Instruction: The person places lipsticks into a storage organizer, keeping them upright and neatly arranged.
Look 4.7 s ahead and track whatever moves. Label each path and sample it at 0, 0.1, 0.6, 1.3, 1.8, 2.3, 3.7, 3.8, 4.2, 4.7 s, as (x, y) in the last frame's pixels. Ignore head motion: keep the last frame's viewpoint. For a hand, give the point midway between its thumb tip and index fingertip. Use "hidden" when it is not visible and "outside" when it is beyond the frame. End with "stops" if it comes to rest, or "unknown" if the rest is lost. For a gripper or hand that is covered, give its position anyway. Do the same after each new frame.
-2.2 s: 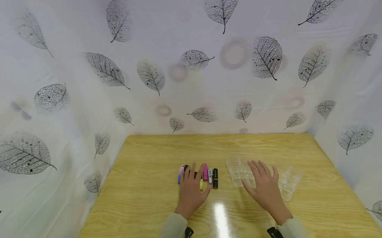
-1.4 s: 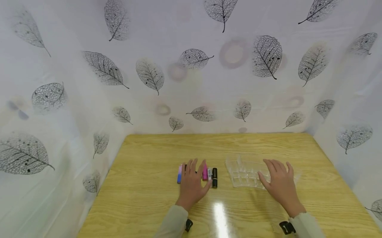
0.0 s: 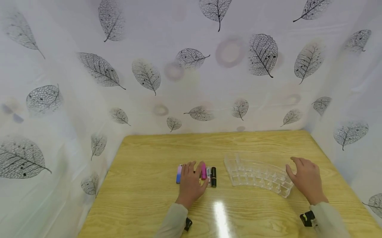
left hand: (205, 170) (205, 171) (204, 171) (200, 171) (193, 173) (183, 173) (182, 168) stops
right hand: (290, 163) (292, 163) (294, 170) stops

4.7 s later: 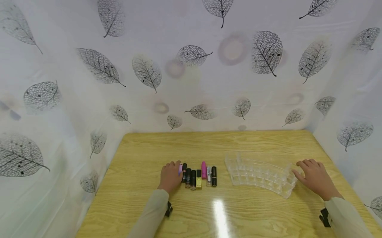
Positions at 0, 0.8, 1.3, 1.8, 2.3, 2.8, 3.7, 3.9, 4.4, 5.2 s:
pink and blue lipstick: (180, 171) (179, 171) (178, 171) (178, 170) (178, 169) (177, 168) (178, 167) (181, 168) (190, 169) (207, 167)
left hand: (181, 168) (180, 168) (179, 170) (179, 170) (179, 168) (177, 167) (180, 165) (182, 166) (192, 168) (208, 164)

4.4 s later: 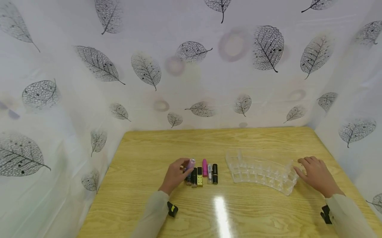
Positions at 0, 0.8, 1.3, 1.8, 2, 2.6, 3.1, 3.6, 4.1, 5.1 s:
pink and blue lipstick: (191, 167) (208, 165) (222, 161) (233, 161) (235, 161) (238, 161) (238, 163) stops
left hand: (192, 165) (209, 161) (223, 160) (234, 159) (236, 159) (239, 159) (239, 162) (239, 163) stops

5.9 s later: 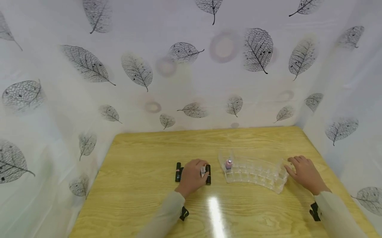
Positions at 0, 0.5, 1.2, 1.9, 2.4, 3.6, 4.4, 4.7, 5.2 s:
slim black lipstick: (178, 172) (178, 172) (178, 172) (178, 172) (176, 171) (177, 163) (184, 161) (189, 159) (203, 156)
left hand: (208, 168) (186, 170) (176, 166) (181, 167) (180, 166) (178, 157) (184, 155) (190, 155) (204, 153)

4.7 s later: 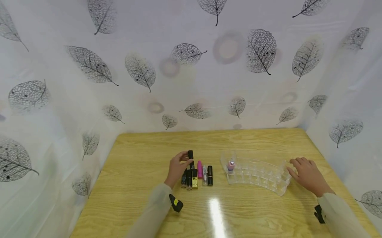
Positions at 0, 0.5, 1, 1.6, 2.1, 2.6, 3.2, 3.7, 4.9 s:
slim black lipstick: (191, 160) (205, 157) (221, 156) (238, 154) (240, 158) (240, 161) (239, 163) stops
left hand: (192, 156) (206, 154) (222, 153) (240, 152) (243, 157) (243, 161) (242, 163) (241, 164) (234, 160)

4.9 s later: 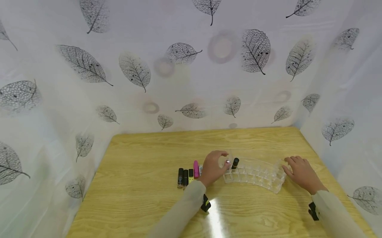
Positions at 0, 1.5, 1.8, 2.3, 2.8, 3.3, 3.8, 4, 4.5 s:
left hand: (229, 159) (179, 173) (179, 175) (179, 175) (176, 174) (176, 174) (178, 175) (179, 175) (176, 173)

